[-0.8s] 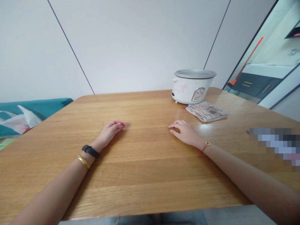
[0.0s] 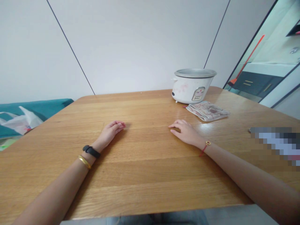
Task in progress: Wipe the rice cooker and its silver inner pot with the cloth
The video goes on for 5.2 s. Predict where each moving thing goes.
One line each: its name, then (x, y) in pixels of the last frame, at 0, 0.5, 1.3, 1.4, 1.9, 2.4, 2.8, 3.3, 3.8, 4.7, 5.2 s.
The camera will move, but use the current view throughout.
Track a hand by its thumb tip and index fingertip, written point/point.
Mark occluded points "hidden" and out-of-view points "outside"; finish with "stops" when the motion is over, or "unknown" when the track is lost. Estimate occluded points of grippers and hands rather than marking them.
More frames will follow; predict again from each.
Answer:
right hand: (171, 130)/(169, 129) (171, 130)/(169, 129) (171, 130)/(169, 129) (171, 130)/(169, 128) (172, 130)/(169, 128) (171, 130)/(169, 129) (171, 130)/(169, 128) (171, 130)/(168, 129) (171, 131)/(167, 129) (181, 107)/(182, 100) (186, 85)/(193, 80)

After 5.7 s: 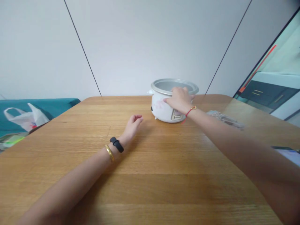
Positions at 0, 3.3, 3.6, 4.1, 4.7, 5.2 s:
white rice cooker with silver inner pot: (172, 101) (104, 101) stops

